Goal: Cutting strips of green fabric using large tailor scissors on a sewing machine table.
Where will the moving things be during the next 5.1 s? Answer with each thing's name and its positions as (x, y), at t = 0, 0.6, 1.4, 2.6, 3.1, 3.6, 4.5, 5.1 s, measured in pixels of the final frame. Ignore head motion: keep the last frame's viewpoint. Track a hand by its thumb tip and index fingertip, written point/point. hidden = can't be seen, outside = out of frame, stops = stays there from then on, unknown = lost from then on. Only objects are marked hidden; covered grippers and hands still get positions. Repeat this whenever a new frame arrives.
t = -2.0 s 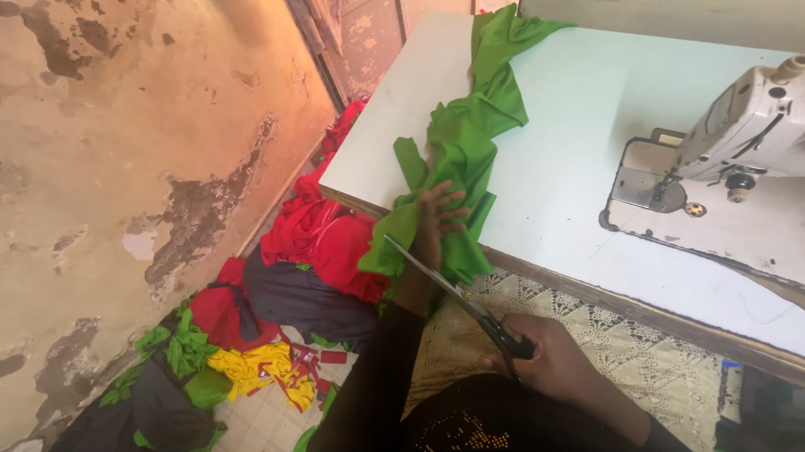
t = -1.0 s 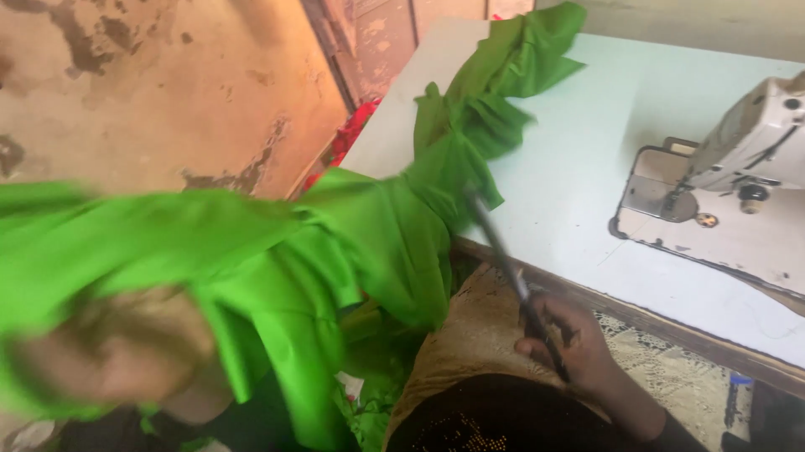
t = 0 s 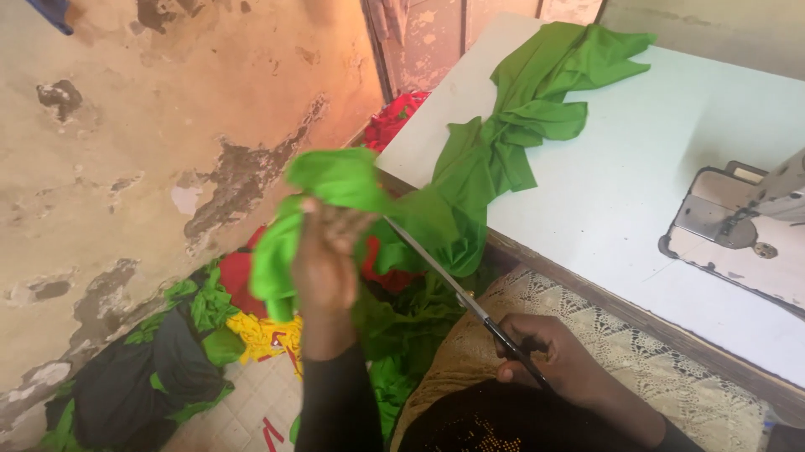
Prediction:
large tailor scissors: (468, 303) (484, 300) (495, 293) (487, 298) (458, 310) (458, 304) (460, 308) (480, 301)
long green fabric: (465, 182) (498, 165) (504, 159) (499, 171) (491, 181) (478, 171) (476, 190) (496, 172)
left hand: (309, 206)/(330, 215) (376, 197)/(448, 193) (396, 207)/(469, 166) (446, 234)/(445, 227) (505, 287)/(470, 298) (399, 208)/(429, 197) (286, 224)/(312, 240) (364, 210)/(430, 213)
right hand: (493, 372)/(506, 361) (504, 368)/(514, 360) (508, 359)/(522, 356) (496, 364)/(513, 355) (479, 375)/(515, 359) (490, 364)/(514, 357) (488, 379)/(508, 369) (494, 371)/(516, 363)

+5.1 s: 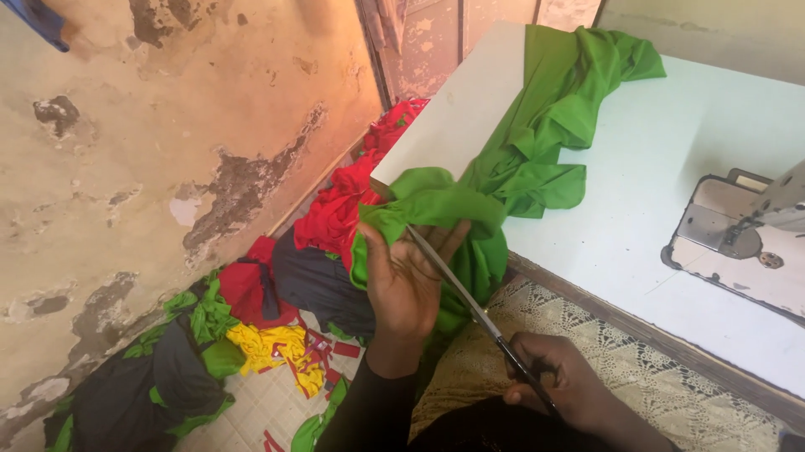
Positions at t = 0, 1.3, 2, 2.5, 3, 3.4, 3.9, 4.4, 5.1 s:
large tailor scissors: (483, 318) (494, 312) (477, 319) (445, 359) (476, 340) (500, 318) (500, 313) (509, 312) (521, 303)
long green fabric: (497, 188) (508, 171) (506, 183) (499, 189) (471, 155) (528, 161) (523, 159) (519, 149) (515, 157)
left hand: (363, 229)/(431, 232) (383, 229)/(420, 183) (432, 261)/(432, 259) (403, 289)/(428, 296) (337, 224)/(360, 220) (403, 220)/(481, 222) (406, 222)/(483, 223) (400, 228)/(458, 186) (440, 243)/(488, 226)
right hand: (500, 392)/(522, 382) (501, 377)/(525, 379) (499, 398)/(515, 382) (472, 424)/(505, 390) (507, 413)/(532, 396) (513, 389)/(535, 382) (507, 374)/(539, 371) (533, 384)/(522, 377) (546, 373)/(526, 368)

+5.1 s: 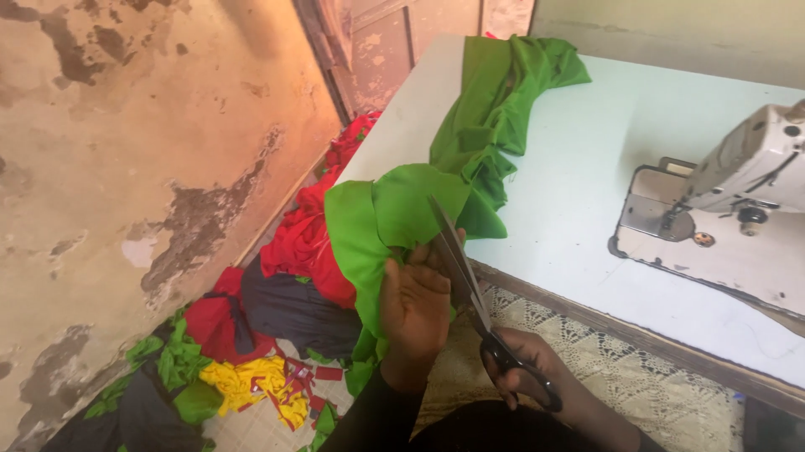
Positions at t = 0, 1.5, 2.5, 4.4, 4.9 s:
large tailor scissors: (482, 311) (464, 340) (472, 318) (419, 364) (438, 342)
long green fabric: (459, 169) (432, 196) (482, 186) (426, 223) (417, 195)
left hand: (396, 260)/(441, 240) (280, 257)/(311, 227) (353, 249)/(420, 212) (254, 243)/(280, 223) (282, 260)/(305, 227)
right hand: (509, 380)/(494, 376) (483, 406)/(498, 389) (490, 382)/(492, 377) (459, 432)/(492, 401) (465, 410)/(493, 395)

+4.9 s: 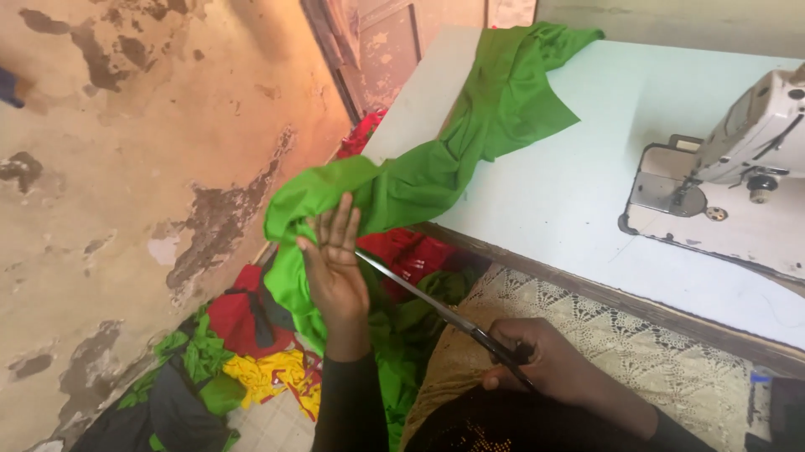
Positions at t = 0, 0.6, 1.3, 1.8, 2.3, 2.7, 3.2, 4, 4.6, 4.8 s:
large tailor scissors: (453, 318) (471, 305) (479, 302) (487, 298) (490, 293) (464, 297) (457, 308) (473, 309) stops
long green fabric: (428, 176) (481, 180) (494, 172) (498, 165) (499, 164) (491, 173) (457, 143) (452, 187) (461, 164) (458, 169)
left hand: (302, 241)/(321, 211) (362, 235)/(427, 212) (369, 240)/(426, 199) (391, 240)/(430, 188) (394, 247)/(442, 201) (464, 215)/(483, 202) (350, 191)/(393, 166) (296, 231)/(333, 205) (350, 226)/(424, 192) (348, 225)/(421, 192)
right hand: (481, 381)/(507, 366) (491, 366)/(511, 361) (495, 364)/(520, 361) (503, 355)/(512, 360) (533, 350)/(504, 355) (488, 364)/(525, 349) (484, 381)/(513, 352) (496, 377)/(511, 358) stops

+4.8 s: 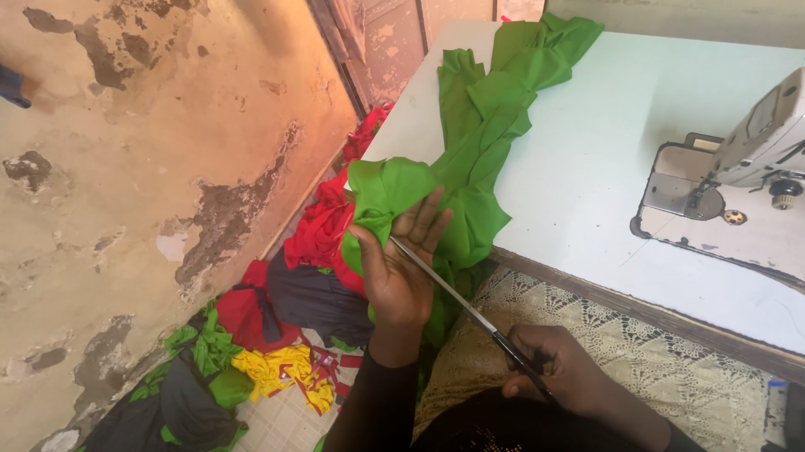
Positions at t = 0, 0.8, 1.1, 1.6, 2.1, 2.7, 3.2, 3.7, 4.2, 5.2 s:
large tailor scissors: (475, 315) (485, 311) (489, 312) (492, 309) (435, 350) (428, 354) (458, 318) (502, 285) (506, 277) (517, 275)
long green fabric: (465, 176) (465, 169) (466, 164) (469, 165) (456, 202) (455, 211) (448, 225) (450, 222) (435, 227) (455, 233)
left hand: (352, 235)/(427, 199) (362, 237)/(439, 197) (374, 239)/(440, 190) (389, 251)/(452, 242) (385, 286)/(379, 274) (368, 312)/(363, 303) (361, 346)/(355, 339) (368, 347)/(363, 343) (369, 354)/(364, 353) (326, 310)/(311, 308)
right hand: (499, 388)/(525, 373) (502, 376)/(513, 370) (502, 374)/(513, 370) (535, 378)/(509, 369) (475, 405)/(501, 383) (471, 408)/(502, 380) (488, 379)/(513, 364) (509, 347)/(516, 342) (513, 338)/(519, 339) (524, 334)/(525, 336)

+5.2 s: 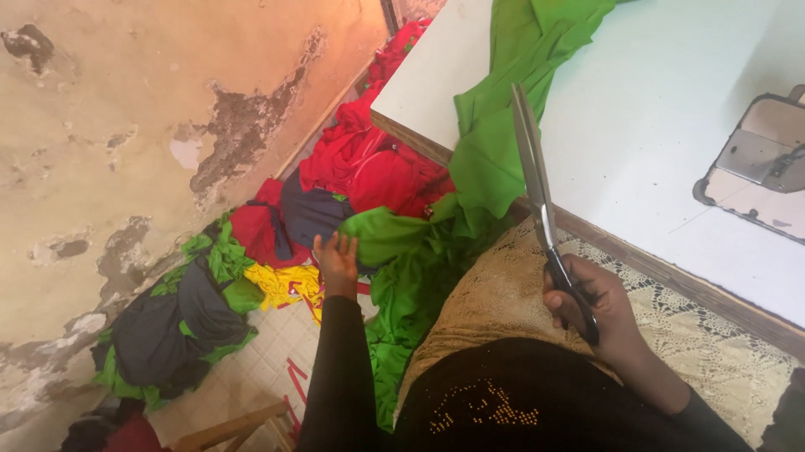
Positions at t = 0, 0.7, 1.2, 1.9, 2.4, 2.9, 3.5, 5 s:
large tailor scissors: (548, 231) (558, 218) (536, 214) (538, 221) (527, 223) (539, 214) (573, 216) (535, 255)
long green fabric: (478, 176) (474, 174) (481, 175) (486, 197) (486, 192) (462, 154) (432, 181) (465, 164)
left hand: (336, 240)/(321, 235) (423, 214)/(426, 209) (481, 237)/(464, 218) (464, 271)/(466, 267) (422, 224)/(435, 231) (276, 215)/(281, 202) (226, 141)/(240, 126) (327, 149)/(357, 192)
right hand: (544, 293)/(544, 295) (553, 282)/(552, 285) (537, 276)/(540, 280) (538, 281)/(539, 281) (529, 280)/(534, 284) (539, 275)/(542, 281) (565, 285)/(562, 292) (546, 326)/(542, 320)

